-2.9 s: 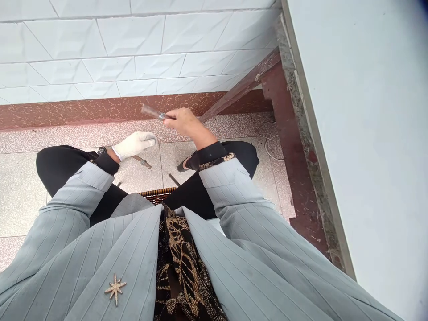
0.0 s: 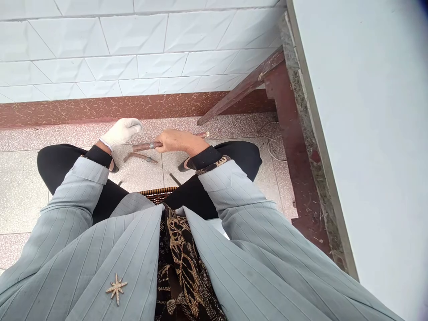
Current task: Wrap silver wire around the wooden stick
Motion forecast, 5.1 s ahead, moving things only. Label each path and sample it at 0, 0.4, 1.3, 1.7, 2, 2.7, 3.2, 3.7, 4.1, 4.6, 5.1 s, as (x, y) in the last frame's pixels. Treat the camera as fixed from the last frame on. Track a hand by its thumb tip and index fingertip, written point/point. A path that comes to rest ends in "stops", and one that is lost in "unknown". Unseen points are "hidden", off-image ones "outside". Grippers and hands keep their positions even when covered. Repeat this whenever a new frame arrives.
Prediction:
brown wooden stick: (167, 143) (173, 118) (167, 142) (169, 122) (178, 138) (180, 112) (182, 134) (174, 121) (175, 122) (177, 140) (172, 121)
silver wire: (152, 145) (163, 113) (155, 145) (159, 119) (159, 141) (172, 102) (162, 133) (165, 117) (165, 119) (160, 145) (164, 116)
left hand: (138, 129)/(139, 132) (151, 141)/(151, 144) (148, 140)/(145, 143) (154, 140)/(153, 145) (152, 149)/(150, 153) (157, 141)/(154, 146) (151, 141)/(149, 146) (143, 133)/(144, 136) (152, 146)/(150, 150) (150, 143)/(149, 146) (156, 141)/(152, 145)
right hand: (160, 149)/(162, 151) (166, 121)/(164, 119) (163, 147)/(156, 152) (160, 124)/(162, 129) (164, 144)/(165, 146) (166, 106)/(168, 113) (166, 138)/(167, 140) (163, 127)/(165, 130) (167, 125)/(171, 127) (165, 149)/(169, 150) (159, 127)/(167, 130)

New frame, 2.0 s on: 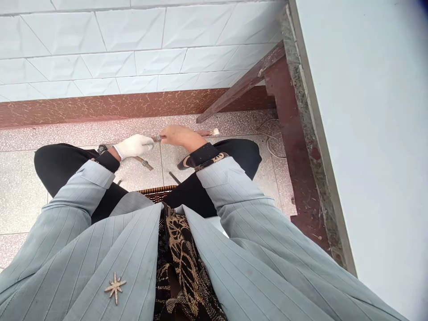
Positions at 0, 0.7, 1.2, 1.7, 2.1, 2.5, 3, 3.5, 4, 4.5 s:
brown wooden stick: (177, 136) (178, 109) (180, 132) (173, 118) (174, 120) (176, 139) (170, 119) (179, 132) (167, 146) (173, 117)
silver wire: (158, 139) (170, 99) (160, 131) (163, 115) (163, 117) (159, 144) (162, 114) (160, 129) (155, 150) (162, 112)
left hand: (151, 148)/(149, 152) (155, 140)/(153, 145) (149, 140)/(148, 144) (141, 131)/(143, 135) (151, 144)/(149, 149) (148, 141)/(147, 145) (154, 139)/(150, 144) (152, 145)/(150, 148) (145, 136)/(145, 140) (153, 146)/(150, 149)
right hand: (163, 142)/(164, 144) (164, 103)/(167, 111) (165, 136)/(166, 138) (161, 125)/(164, 128) (166, 123)/(170, 125) (164, 147)/(168, 148) (158, 125)/(165, 128) (164, 133)/(168, 134) (160, 154)/(167, 153) (163, 119)/(167, 122)

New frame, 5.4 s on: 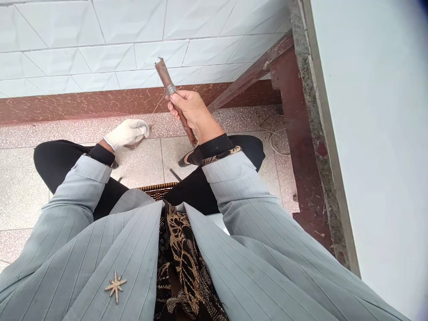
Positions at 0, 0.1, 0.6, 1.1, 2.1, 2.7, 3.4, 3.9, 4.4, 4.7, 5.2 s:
brown wooden stick: (177, 105) (175, 107) (175, 146) (176, 107) (168, 125) (176, 138) (179, 104) (170, 140) (169, 125) (179, 123) (171, 141)
silver wire: (171, 90) (168, 94) (159, 154) (168, 96) (157, 123) (158, 142) (172, 93) (160, 143) (159, 124) (162, 120) (158, 146)
left hand: (147, 131)/(146, 137) (150, 137)/(148, 142) (148, 142)/(146, 145) (152, 135)/(148, 141) (148, 134)/(146, 138) (148, 143)/(146, 146) (150, 135)/(149, 140) (138, 127)/(140, 132) unknown
right hand: (162, 90)/(169, 103) (160, 96)/(166, 106) (164, 155)/(169, 156) (162, 101)/(169, 109) (156, 132)/(163, 134) (164, 145)/(169, 147) (165, 100)/(168, 109) (163, 148)/(171, 147) (159, 131)/(161, 134) (164, 126)/(165, 128) (162, 151)/(167, 152)

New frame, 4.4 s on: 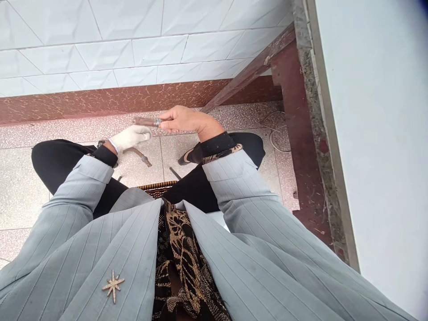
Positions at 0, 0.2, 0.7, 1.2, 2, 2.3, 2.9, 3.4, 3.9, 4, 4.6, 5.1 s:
brown wooden stick: (167, 123) (178, 121) (170, 139) (177, 109) (169, 129) (168, 116) (175, 143) (179, 101) (171, 138) (169, 140) (170, 119) (169, 142)
silver wire: (157, 122) (161, 118) (157, 144) (167, 104) (159, 131) (158, 111) (161, 151) (172, 90) (158, 143) (157, 145) (159, 116) (158, 147)
right hand: (158, 129)/(160, 132) (163, 124)/(163, 126) (161, 150)/(165, 150) (162, 111)/(168, 116) (161, 136)/(160, 139) (152, 114)/(161, 120) (166, 153)/(169, 152) (166, 97)/(172, 103) (161, 146)/(161, 148) (160, 150)/(159, 151) (160, 121)/(160, 124) (161, 149)/(165, 149)

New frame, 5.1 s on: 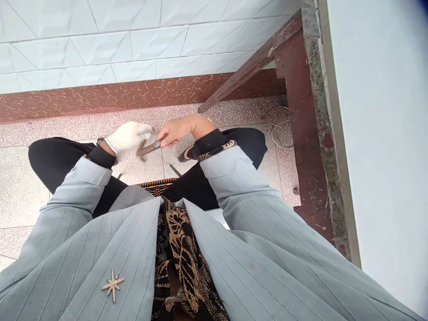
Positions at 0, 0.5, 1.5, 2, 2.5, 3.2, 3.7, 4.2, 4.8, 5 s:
brown wooden stick: (169, 139) (173, 107) (169, 110) (172, 127) (175, 115) (179, 98) (179, 137) (175, 99) outside outside
silver wire: (157, 144) (163, 100) (159, 105) (163, 129) (169, 96) (172, 90) (164, 146) (173, 97) outside outside
left hand: (149, 134)/(147, 138) (149, 133)/(149, 138) (152, 136)/(151, 141) (150, 136)/(150, 139) (152, 135)/(153, 141) (146, 133)/(148, 138) (142, 129)/(145, 132) (131, 94)/(139, 96) (142, 90)/(145, 73) (165, 90)/(175, 48)
right hand: (161, 146)/(165, 146) (160, 106)/(165, 113) (156, 113)/(161, 120) (160, 137)/(166, 137) unknown

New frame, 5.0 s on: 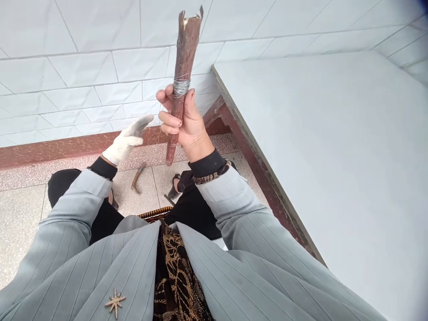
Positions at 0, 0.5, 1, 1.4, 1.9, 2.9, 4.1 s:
brown wooden stick: (180, 91) (181, 103) (189, 108) (193, 121) (175, 165) (181, 154) (179, 144)
silver wire: (181, 86) (183, 93) (192, 91) (191, 100) (162, 175) (162, 163) (158, 141)
left hand: (151, 140)/(155, 118) (147, 144)/(156, 137) (137, 133)/(139, 144) (139, 148)/(142, 154) (133, 149)/(136, 154) (135, 149)/(137, 151) (145, 159)/(142, 162)
right hand: (171, 79)/(153, 97) (167, 92)/(151, 105) (187, 87)/(169, 99) (186, 99)/(181, 109) (166, 176)/(168, 177) (166, 166)/(168, 167) (162, 145)/(163, 145)

